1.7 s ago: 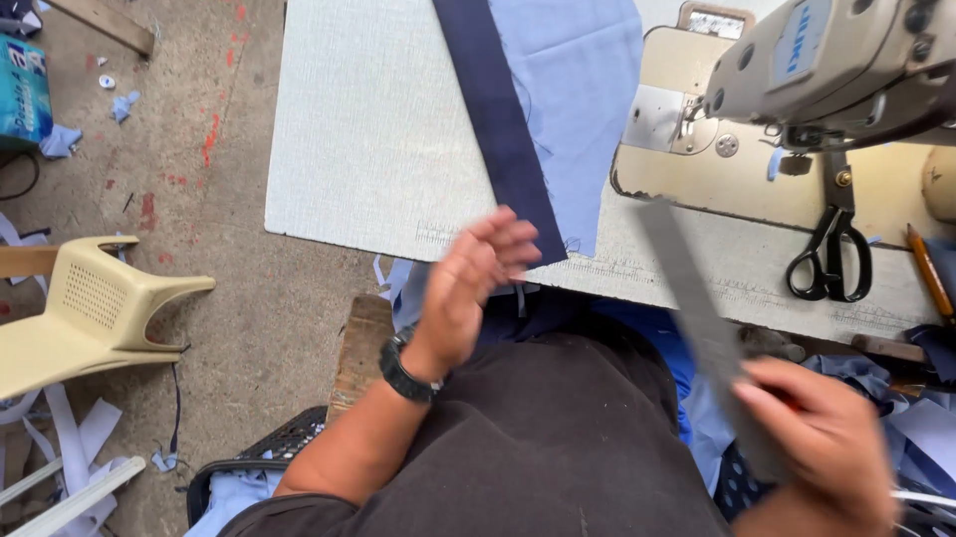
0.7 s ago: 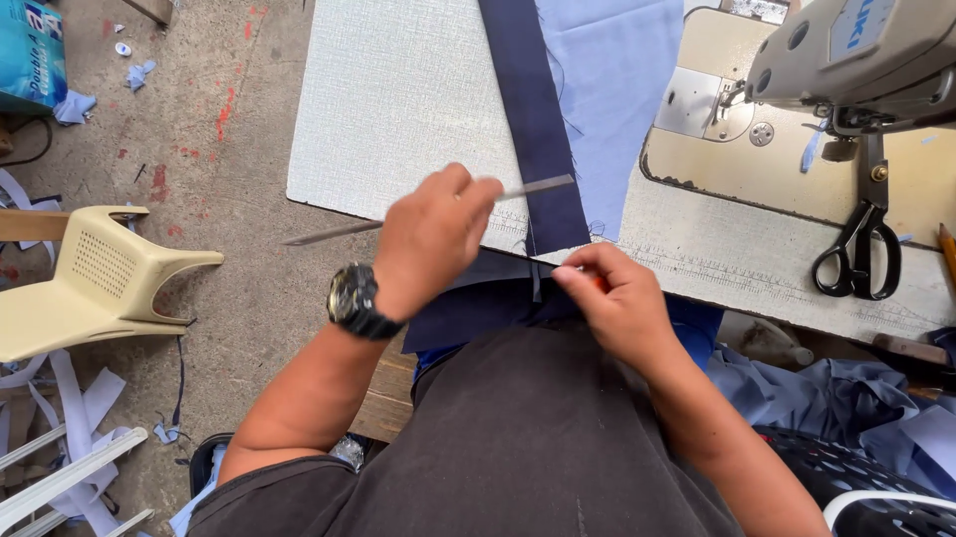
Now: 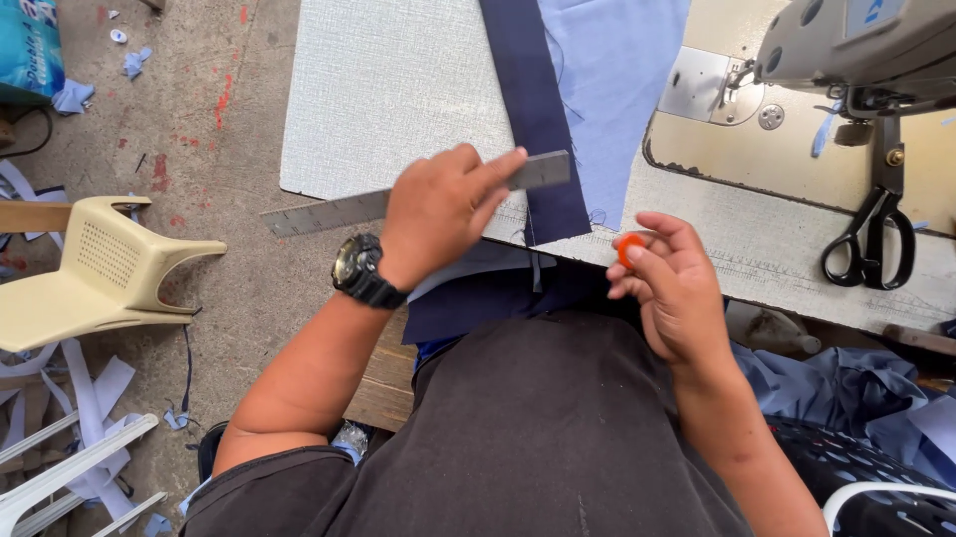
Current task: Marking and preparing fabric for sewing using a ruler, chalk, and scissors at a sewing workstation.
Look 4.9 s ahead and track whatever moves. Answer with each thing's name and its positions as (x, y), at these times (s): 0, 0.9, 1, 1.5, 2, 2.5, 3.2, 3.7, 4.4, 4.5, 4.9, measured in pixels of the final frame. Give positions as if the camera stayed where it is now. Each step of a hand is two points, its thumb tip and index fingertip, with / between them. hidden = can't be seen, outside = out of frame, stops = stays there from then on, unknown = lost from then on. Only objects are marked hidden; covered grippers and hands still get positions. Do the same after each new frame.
metal ruler: (417, 195) (406, 195) (405, 194) (404, 195) (397, 183) (429, 192) (382, 165) (383, 165) (384, 167) (390, 193) (377, 177)
round orange tailor's chalk: (630, 249) (636, 246) (619, 238) (557, 180) (551, 177) (621, 210) (586, 197) (549, 140) (536, 152) (553, 168) (516, 252)
light blue sleeve piece with navy band: (589, 60) (589, 60) (589, 60) (589, 60) (589, 60) (567, 74) (572, 79) (572, 79) (572, 79) (572, 79) (567, 98)
left hand: (501, 191)/(526, 153) (478, 185)/(500, 147) (479, 185)/(500, 148) (478, 181)/(498, 149) (479, 161)/(486, 121) (518, 171)/(514, 124) (468, 148)/(476, 109) (468, 146)/(478, 105) (469, 149)/(476, 112) (471, 166)/(476, 132) (458, 144)/(458, 108)
right hand: (631, 249)/(638, 220) (638, 252)/(640, 219) (620, 248)/(627, 215) (563, 184)/(564, 166) (553, 178)/(551, 166) (621, 213)/(620, 189) (586, 202)/(600, 198) (555, 147)/(563, 141) (537, 154)/(538, 135) (545, 180)/(550, 158) (522, 255)/(527, 249)

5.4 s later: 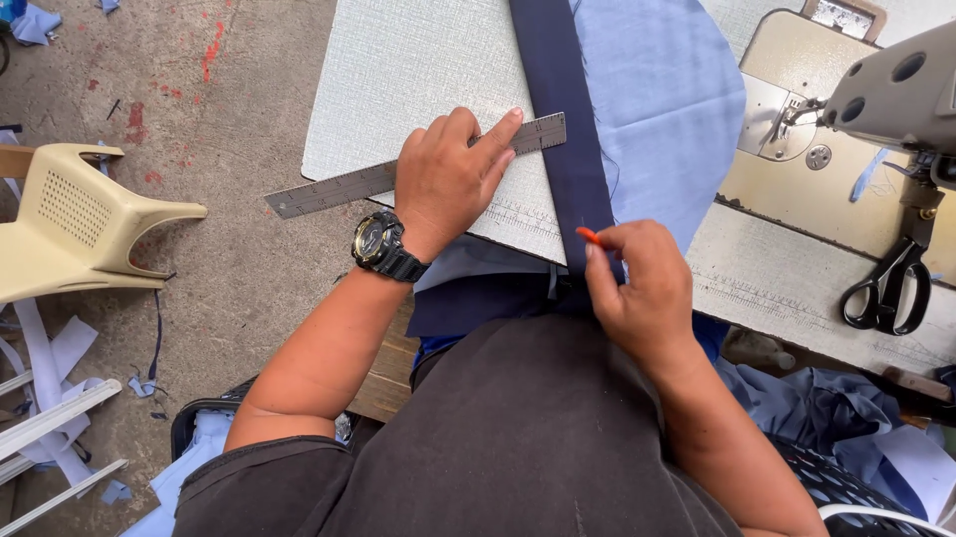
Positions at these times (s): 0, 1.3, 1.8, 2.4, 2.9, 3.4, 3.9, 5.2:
metal ruler: (418, 169) (430, 222) (397, 154) (401, 147) (399, 146) (396, 149) (401, 175) (381, 141)
round orange tailor's chalk: (589, 236) (547, 266) (552, 282) (576, 191) (559, 104) (567, 130) (541, 264) (546, 94)
light blue sleeve piece with navy band: (632, 122) (624, 155) (631, 163) (628, 157) (628, 157) (628, 157) (635, 189) (628, 189)
left hand: (506, 151)/(518, 112) (516, 194)/(520, 160) (488, 130)/(493, 93) (492, 124)/(496, 85) (491, 124)/(493, 86) (489, 123)/(495, 86) (491, 145)/(494, 104) (477, 113)/(480, 73)
right hand: (592, 242)/(596, 238) (556, 268)/(555, 263) (570, 285)/(567, 284) (582, 202)/(584, 198) (565, 109)/(569, 106) (567, 127)/(575, 121) (547, 271)/(556, 270) (552, 99)/(557, 101)

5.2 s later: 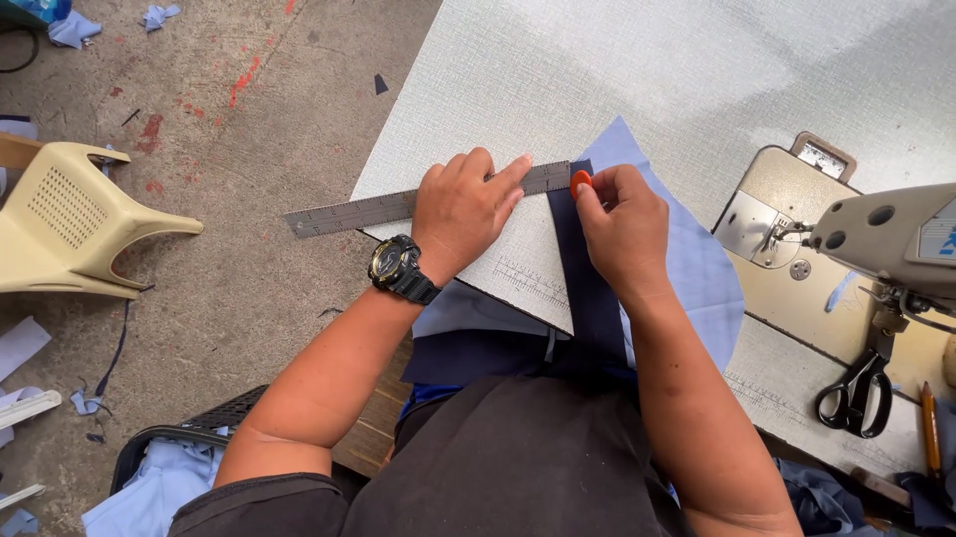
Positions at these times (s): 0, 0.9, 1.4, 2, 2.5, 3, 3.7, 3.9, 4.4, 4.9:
metal ruler: (429, 201) (472, 62) (485, 66) (593, 212) (603, 271) (603, 260) (597, 256) stops
round orange tailor's chalk: (581, 183) (596, 305) (579, 368) (603, 390) (606, 395) (609, 401) (602, 394) stops
light blue sleeve piece with navy band: (645, 276) (640, 195) (662, 187) (659, 162) stops
left hand: (519, 191)/(528, 158) (584, 41)/outside (600, 82)/(572, 31) (673, 125)/(639, 145) (619, 196)/(608, 199) (595, 199)/(595, 156) (584, 196)/(593, 161) stops
right hand: (586, 189)/(590, 191) (603, 319)/(607, 315) (586, 375)/(596, 379) (613, 399)/(593, 383) (622, 403)/(606, 415) (615, 381)/(604, 400) (607, 374)/(596, 393) stops

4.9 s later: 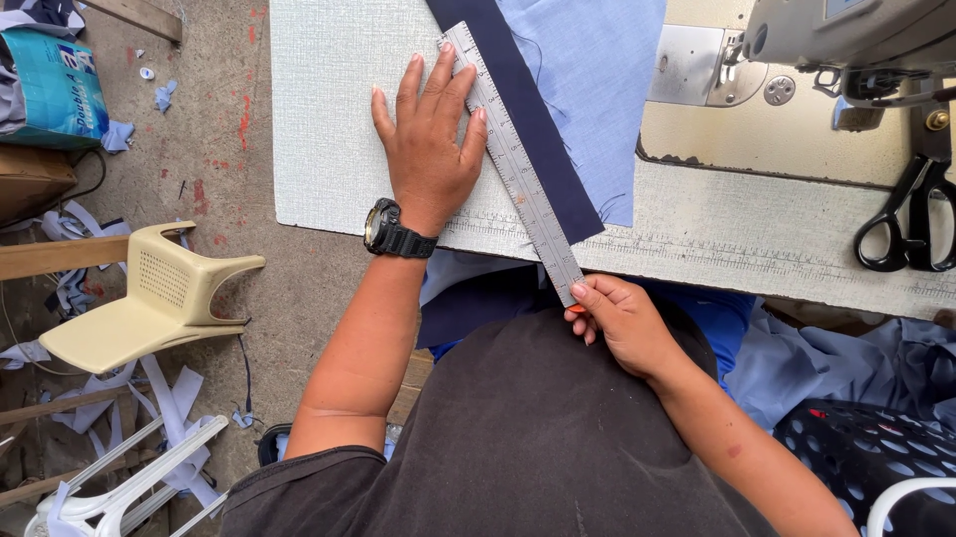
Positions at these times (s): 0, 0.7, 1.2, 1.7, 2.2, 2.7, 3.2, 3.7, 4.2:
metal ruler: (514, 169) (513, 169) (510, 172) (510, 164) (518, 175) (501, 132) (498, 149) (527, 194) (484, 181)
round orange tailor's chalk: (577, 309) (622, 303) (476, 16) (502, 71) (609, 281) (597, 209) (540, 188) (593, 269) (610, 333)
light blue sleeve piece with navy band: (562, 49) (562, 49) (562, 49) (562, 49) (562, 49) (562, 49) outside (578, 61) (601, 88)
left hand: (481, 114)/(474, 73) (511, 154)/(469, 72) (509, 156)/(465, 72) (508, 157)/(466, 75) (517, 164)/(473, 83) (507, 131)/(449, 28) (508, 145)/(449, 42) (538, 187)/(478, 89) (488, 144)/(435, 74)
right hand: (574, 287)/(569, 307) (601, 300)/(599, 295) (480, 16)/outside (497, 87)/(507, 79) (620, 281)/(605, 273) (604, 226)/(586, 214) (548, 207)/(532, 199) (594, 287)/(584, 276) (614, 325)/(595, 321)

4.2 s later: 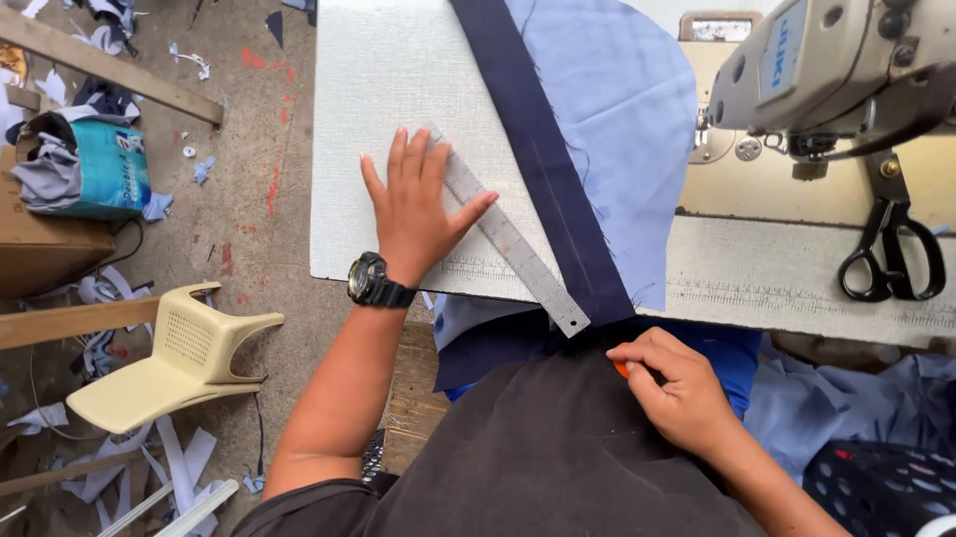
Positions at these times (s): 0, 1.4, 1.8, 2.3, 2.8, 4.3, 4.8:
metal ruler: (499, 231) (508, 160) (506, 159) (507, 156) (505, 153) (499, 150) (496, 151)
round orange tailor's chalk: (621, 367) hidden (596, 253) (594, 253) (591, 257) (562, 190) (535, 171)
left hand: (502, 200)/(456, 144) (469, 103)/(456, 71) (465, 104)/(455, 72) (463, 102)/(452, 67) (463, 100)/(451, 64) (499, 157)/(444, 63) (499, 155)/(443, 63)
right hand: (624, 358)/(606, 355) (590, 297)/(586, 311) (571, 276)/(585, 256) (570, 271)/(584, 256) (572, 271)/(579, 258) (567, 205)/(567, 176) (538, 180)/(533, 169)

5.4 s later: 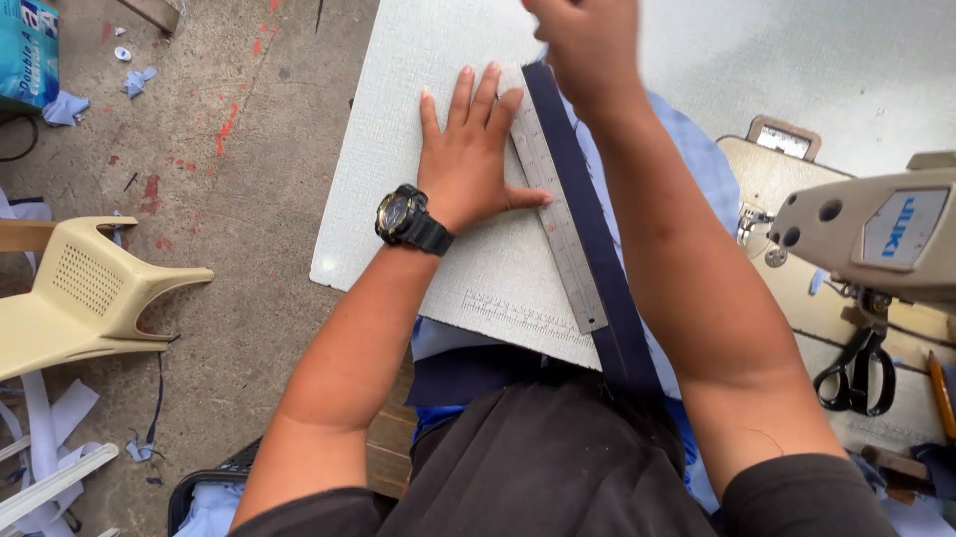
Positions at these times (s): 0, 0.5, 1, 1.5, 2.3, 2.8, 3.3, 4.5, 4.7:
metal ruler: (551, 201) (559, 226) (561, 233) (830, 419) (932, 357) stops
light blue sleeve piece with navy band: (638, 224) (638, 224) (638, 224) (625, 209) (625, 190) (587, 132) (596, 67) (629, 94) (629, 94)
left hand: (551, 203)/(516, 90) (554, 222)/(508, 123) (510, 265)/(486, 223) (610, 289)/(599, 211) (596, 329)/(586, 249) (583, 227)/(533, 138) (617, 188)/(572, 119) (741, 481)/(752, 432) (736, 496)/(762, 414)

